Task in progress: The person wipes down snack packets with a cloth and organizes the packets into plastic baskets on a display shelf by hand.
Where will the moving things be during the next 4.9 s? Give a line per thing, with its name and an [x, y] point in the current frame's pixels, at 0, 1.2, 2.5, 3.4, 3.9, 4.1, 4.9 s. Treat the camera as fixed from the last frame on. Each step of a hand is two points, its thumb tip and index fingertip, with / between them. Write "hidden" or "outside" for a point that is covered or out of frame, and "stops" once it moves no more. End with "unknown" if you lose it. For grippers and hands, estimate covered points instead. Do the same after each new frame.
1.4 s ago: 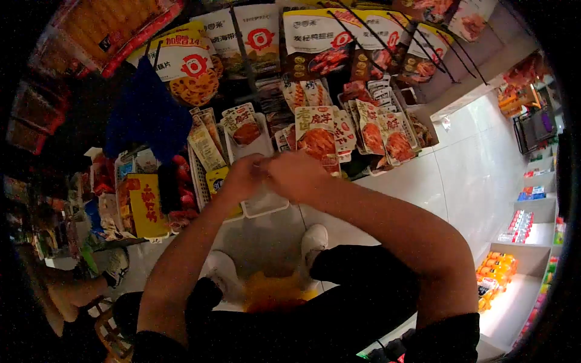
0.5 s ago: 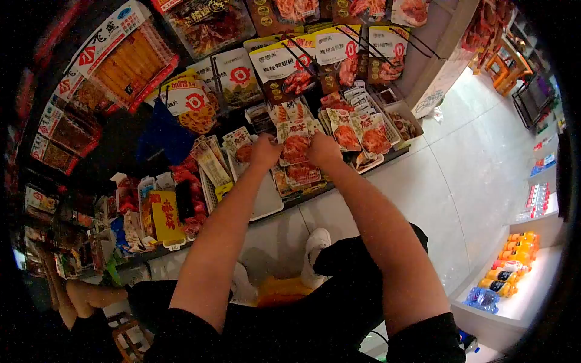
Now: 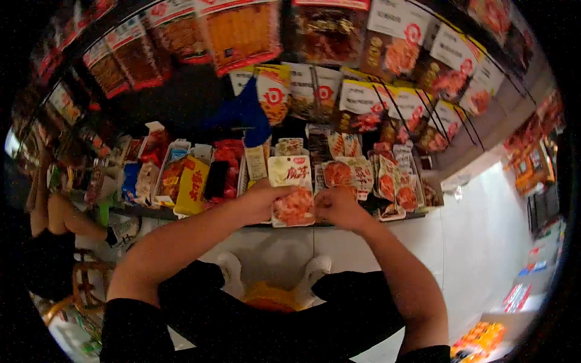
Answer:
blue cloth: [241, 113] [261, 100] [243, 173] [247, 173] [249, 183] [253, 172] [245, 177]
cream and orange konjac snack packet: [292, 191] [202, 172] [232, 215] [225, 209] [238, 213] [242, 214] [230, 213]
left hand: [296, 189]/[299, 180] [206, 169]/[217, 159] [221, 171]/[247, 168] [221, 166]/[250, 167] [225, 172]/[250, 173] [235, 180]/[261, 181] [227, 178]/[253, 180]
right hand: [315, 205]/[320, 203] [255, 81]/[259, 79] [227, 203]/[231, 163] [221, 199]/[231, 165] [227, 201]/[243, 173] [240, 180]/[253, 157] [229, 200]/[234, 172]

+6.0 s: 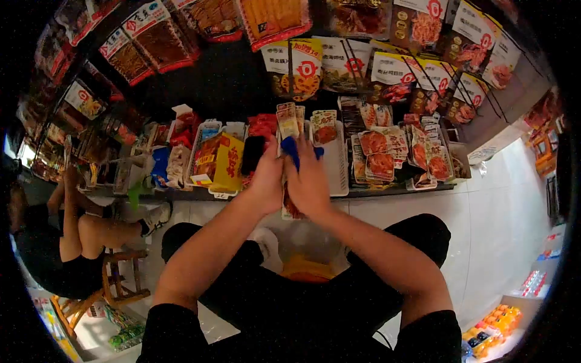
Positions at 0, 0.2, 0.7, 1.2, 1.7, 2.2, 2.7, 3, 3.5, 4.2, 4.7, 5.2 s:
blue cloth: [298, 151] [302, 160] [322, 139] [299, 141] [286, 178] [295, 132] [279, 168] [287, 180] [270, 138] [276, 177] [309, 135] [276, 171]
cream and orange konjac snack packet: [290, 195] [291, 192] [313, 157] [295, 171] [286, 158] [284, 165] [277, 153] [272, 150] [281, 179] [270, 155] [284, 167] [265, 162]
left hand: [275, 135]/[305, 139] [276, 135]/[300, 139] [303, 157]/[319, 157] [284, 147]/[310, 146] [264, 147]/[286, 140] [262, 145]/[287, 135] [254, 149]/[276, 145] [250, 142]/[275, 133] [261, 148]/[285, 138] [248, 151]/[273, 142] [259, 151]/[286, 141] [254, 154]/[280, 150]
right hand: [288, 156]/[300, 135] [284, 163]/[292, 139] [322, 137]/[319, 139] [299, 144]/[304, 124] [281, 196]/[285, 186] [284, 152]/[293, 130] [272, 187]/[276, 169] [295, 168]/[301, 185] [272, 159]/[272, 135] [272, 193]/[281, 185] [309, 136]/[319, 141] [271, 190]/[281, 168]

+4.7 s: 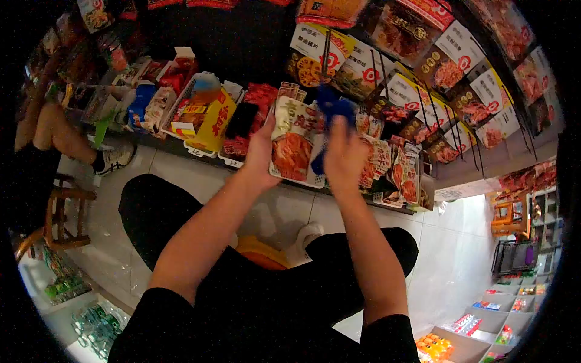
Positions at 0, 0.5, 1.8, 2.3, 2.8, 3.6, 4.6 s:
blue cloth: [333, 118] [286, 141] [302, 130] [283, 147] [296, 142] [290, 153] [279, 160]
cream and orange konjac snack packet: [294, 140] [275, 128] [290, 164] [287, 125] [273, 168] [301, 133] [285, 137]
left hand: [275, 115]/[304, 115] [268, 117]/[293, 122] [282, 133]/[306, 130] [259, 135]/[283, 128] [268, 138]/[292, 134] [272, 130]/[292, 128] [266, 124]/[286, 123]
right hand: [337, 118]/[338, 127] [277, 157]/[290, 139] [297, 132]/[310, 114] [267, 176]/[270, 150] [275, 168]/[283, 144] [273, 179]/[282, 153] [271, 170]/[277, 162]

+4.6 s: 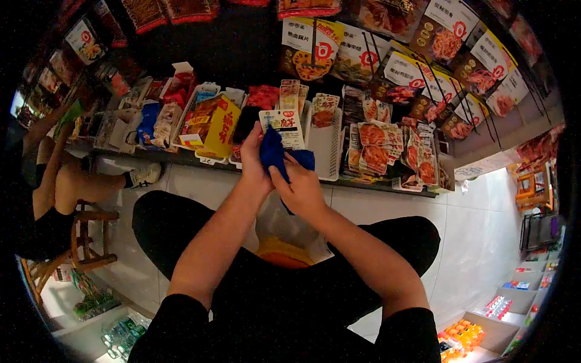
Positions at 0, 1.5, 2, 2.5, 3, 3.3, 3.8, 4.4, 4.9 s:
blue cloth: [281, 158] [309, 9] [306, 62] stops
cream and orange konjac snack packet: [282, 134] [280, 134] [270, 137] [323, 141] [329, 107] [323, 109] stops
left hand: [261, 124]/[282, 120] [269, 123]/[275, 121] [262, 128]/[264, 124] [323, 158]/[315, 139] [310, 135]/[308, 132] [322, 136]/[321, 132] [329, 120]/[332, 119] [325, 116]/[329, 117] [322, 115]/[327, 116]
right hand: [272, 169]/[278, 160] [293, 28]/[307, 18] [308, 50]/[313, 49] [324, 135]/[327, 125] [338, 99]/[335, 93] [330, 106]/[326, 101] [332, 106]/[328, 97] [334, 104]/[332, 97] [331, 101]/[332, 91]

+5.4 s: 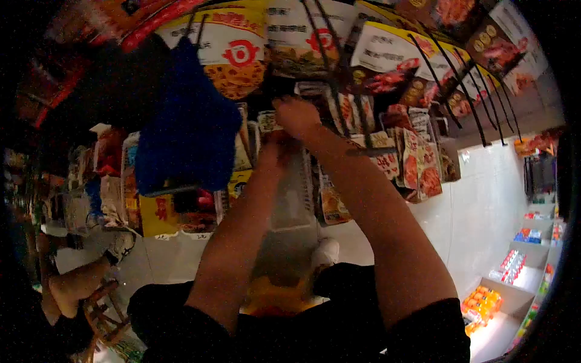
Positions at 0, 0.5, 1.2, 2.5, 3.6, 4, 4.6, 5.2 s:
blue cloth: [188, 132] [188, 132] [188, 132] [188, 132] [188, 91] [323, 304] [184, 318] [187, 306]
cream and orange konjac snack packet: hidden [383, 162] [382, 171] [342, 211] [159, 290] [149, 308] [191, 360] [201, 353]
left hand: [277, 131]/[288, 133] [291, 134]/[290, 134] [363, 177]/[359, 151] [343, 212]/[331, 189] [155, 278]/[163, 261] [132, 288]/[149, 278] [148, 330]/[183, 318] [153, 321]/[194, 298]
right hand: [281, 116]/[279, 106] [305, 145]/[307, 134] [398, 177]/[405, 172] [377, 178]/[376, 175] [155, 66]/[208, 31] unknown

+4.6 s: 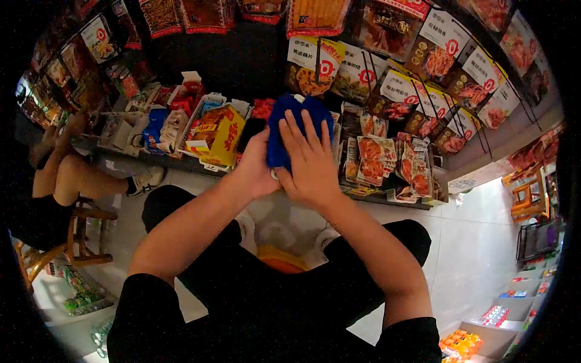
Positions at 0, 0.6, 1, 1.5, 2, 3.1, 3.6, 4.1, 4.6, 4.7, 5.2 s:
blue cloth: [298, 127] [295, 129] [299, 129] [304, 130] [301, 140] [295, 127] [288, 129] [282, 120] [297, 132] [289, 130] [321, 119]
cream and orange konjac snack packet: [277, 163] [278, 170] [289, 174] [288, 168] [284, 178] [284, 160] [280, 159] [276, 156] [287, 163] [280, 162] [293, 138]
left hand: [274, 123]/[301, 124] [275, 125]/[300, 128] [288, 133]/[312, 143] [290, 127]/[311, 134] [285, 132]/[309, 137] [275, 120]/[300, 119] [273, 115]/[294, 118] [272, 114]/[291, 111] [282, 123]/[307, 121] [277, 124]/[297, 120] [279, 117]/[303, 118]
right hand: [282, 168]/[286, 121] [279, 153]/[287, 122] [296, 136]/[306, 121] [297, 145]/[310, 127] [289, 147]/[304, 125] [289, 147]/[294, 120] [278, 158]/[286, 128] [282, 154]/[287, 129] [292, 141]/[304, 123] [281, 152]/[290, 129] [323, 119]/[327, 115]

